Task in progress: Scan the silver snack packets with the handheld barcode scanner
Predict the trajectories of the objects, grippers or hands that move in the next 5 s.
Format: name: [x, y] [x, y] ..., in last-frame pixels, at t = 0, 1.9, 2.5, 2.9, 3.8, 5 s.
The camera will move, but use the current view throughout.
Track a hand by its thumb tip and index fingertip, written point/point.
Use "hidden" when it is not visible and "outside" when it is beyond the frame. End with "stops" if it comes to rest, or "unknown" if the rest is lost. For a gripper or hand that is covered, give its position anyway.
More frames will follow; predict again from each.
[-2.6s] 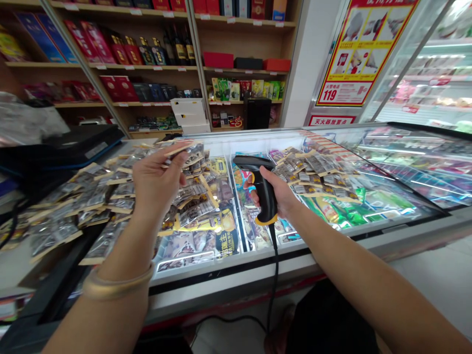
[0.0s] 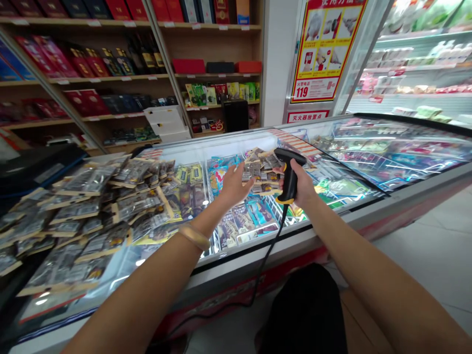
black and yellow barcode scanner: [290, 173] [200, 215] [226, 195] [291, 164] [264, 167] [209, 201]
silver snack packet: hidden [152, 198] [163, 190] [249, 162] hidden hidden
left hand: [253, 179]/[243, 164] [147, 184]/[148, 185] [170, 172]/[162, 170] [254, 144]/[242, 142] [196, 183]/[198, 174] [136, 221]/[151, 203]
right hand: [290, 156]/[283, 170] [182, 203]/[192, 219] [216, 177]/[216, 194] [291, 149]/[283, 162] [263, 148]/[254, 163] [200, 183]/[202, 198]

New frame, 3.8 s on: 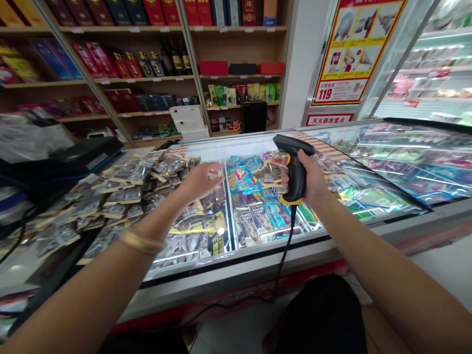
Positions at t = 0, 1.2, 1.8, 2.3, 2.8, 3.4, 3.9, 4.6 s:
black and yellow barcode scanner: [296, 167] [239, 197] [241, 196] [242, 194] [241, 198] [255, 183] [319, 166] [303, 162]
silver snack packet: hidden [174, 197] [163, 179] [196, 180] [205, 185] [222, 171] [286, 163] hidden
left hand: [224, 179]/[225, 170] [169, 209]/[181, 194] [167, 174]/[171, 172] [196, 193]/[191, 167] [202, 198]/[199, 175] [223, 182]/[213, 159] [286, 168]/[280, 155] [225, 177]/[226, 170]
right hand: [297, 149]/[285, 163] [233, 178]/[232, 193] [234, 178]/[229, 193] [236, 176]/[230, 192] [234, 179]/[230, 197] [252, 163]/[245, 178] [323, 152]/[315, 162] [308, 143]/[296, 156]

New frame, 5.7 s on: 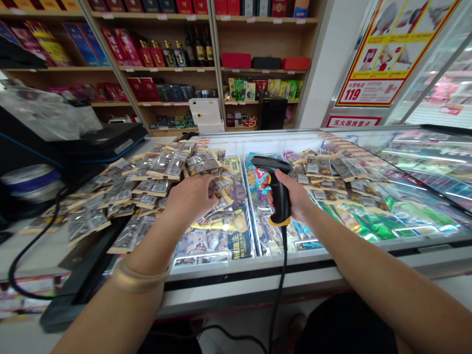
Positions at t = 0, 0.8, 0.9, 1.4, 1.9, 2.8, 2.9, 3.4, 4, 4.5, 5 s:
black and yellow barcode scanner: [278, 187] [279, 188] [279, 188] [277, 191] [277, 196] [364, 162] [377, 162] [367, 170] [366, 168] [271, 189] [277, 191]
silver snack packet: [218, 186] [224, 184] [226, 185] [232, 180] [233, 178] [291, 156] [307, 152] [319, 161] hidden hidden hidden
silver snack packet: hidden hidden hidden hidden hidden hidden hidden hidden hidden [219, 203] [220, 184]
left hand: [211, 196]/[211, 183] [227, 183]/[218, 182] [227, 186]/[220, 170] [238, 192]/[234, 182] [233, 185]/[233, 178] [288, 152]/[278, 144] [310, 150]/[292, 140] [328, 172]/[315, 153] [296, 173]/[285, 154] [217, 218]/[214, 202] [231, 185]/[222, 176]
right hand: [273, 167]/[267, 185] [275, 168]/[267, 186] [276, 168]/[267, 186] [273, 172]/[264, 190] [270, 177]/[264, 193] [374, 141]/[352, 155] [386, 143]/[365, 156] [376, 151]/[360, 165] [373, 149]/[355, 161] [266, 165]/[259, 184] [275, 171]/[264, 187]

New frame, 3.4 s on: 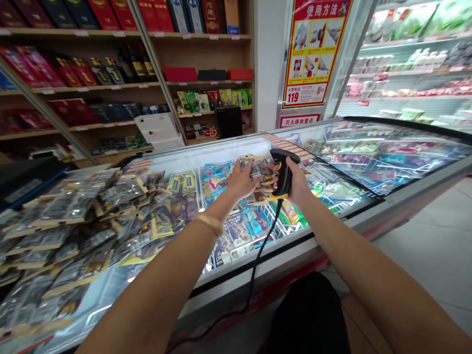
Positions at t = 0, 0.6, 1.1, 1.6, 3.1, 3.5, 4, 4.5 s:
black and yellow barcode scanner: [284, 171] [276, 172] [189, 212] [192, 213] [199, 215] [277, 180] [276, 177] [237, 179]
silver snack packet: hidden hidden [150, 235] [142, 217] [153, 204] [239, 178] [244, 178] hidden
left hand: [261, 177]/[250, 161] [224, 186]/[217, 168] [145, 253]/[146, 235] [151, 216]/[146, 207] [147, 195]/[149, 191] [249, 193]/[229, 166] [252, 193]/[240, 168] [183, 191]/[174, 170]
right hand: [286, 154]/[279, 168] [276, 155]/[268, 167] [179, 190]/[177, 209] [184, 195]/[183, 211] [186, 198]/[188, 215] [272, 163]/[268, 176] [273, 160]/[267, 173] [231, 161]/[228, 176]

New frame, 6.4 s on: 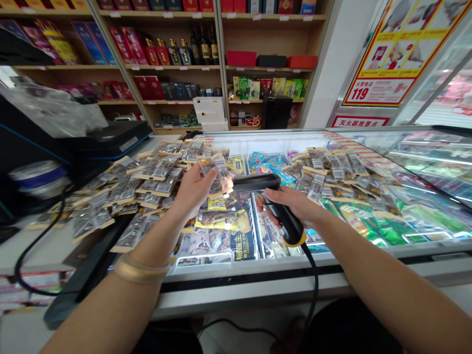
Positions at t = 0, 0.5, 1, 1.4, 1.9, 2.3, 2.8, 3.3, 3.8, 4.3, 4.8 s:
black and yellow barcode scanner: [279, 206] [318, 191] [378, 202] [387, 199] [314, 179] [285, 191] [287, 191] [285, 195] [285, 198] [286, 198] [362, 178]
silver snack packet: [218, 173] [241, 172] [333, 194] [334, 192] hidden hidden hidden hidden hidden hidden hidden
silver snack packet: hidden hidden hidden hidden hidden [215, 177] [223, 175] [239, 186] [238, 183] [238, 182] [279, 171]
left hand: [220, 169]/[218, 166] [247, 163]/[240, 157] [338, 203]/[317, 170] [338, 203]/[318, 173] [229, 169]/[228, 152] [213, 188]/[218, 169] [223, 176]/[217, 173] [242, 188]/[237, 182] [242, 184]/[238, 182] [243, 184]/[239, 180] [287, 165]/[275, 154]
right hand: [264, 191]/[263, 207] [314, 169]/[298, 185] [375, 178]/[364, 193] [385, 177]/[364, 191] [311, 154]/[294, 173] [276, 169]/[271, 186] [279, 169]/[271, 187] [278, 173]/[269, 192] [279, 176]/[270, 194] [278, 174]/[270, 193] [367, 155]/[344, 170]

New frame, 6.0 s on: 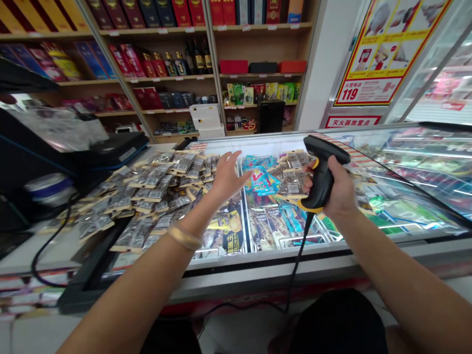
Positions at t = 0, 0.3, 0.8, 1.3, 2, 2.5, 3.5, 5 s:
black and yellow barcode scanner: [322, 171] [249, 177] [248, 189] [247, 191] [241, 205] [242, 207] [334, 181] [242, 217]
silver snack packet: hidden hidden [180, 172] [198, 178] [199, 177] [199, 176] [302, 165] hidden
left hand: [251, 172]/[241, 154] [191, 164]/[180, 153] [184, 177]/[166, 153] [207, 165]/[200, 170] [204, 175]/[194, 170] [204, 175]/[194, 170] [311, 181]/[299, 156] [196, 191]/[191, 183]
right hand: [328, 155]/[312, 168] [248, 159]/[241, 174] [245, 172]/[240, 186] [244, 175]/[238, 187] [229, 189]/[233, 204] [229, 190]/[233, 205] [340, 161]/[327, 175] [230, 202]/[229, 218]

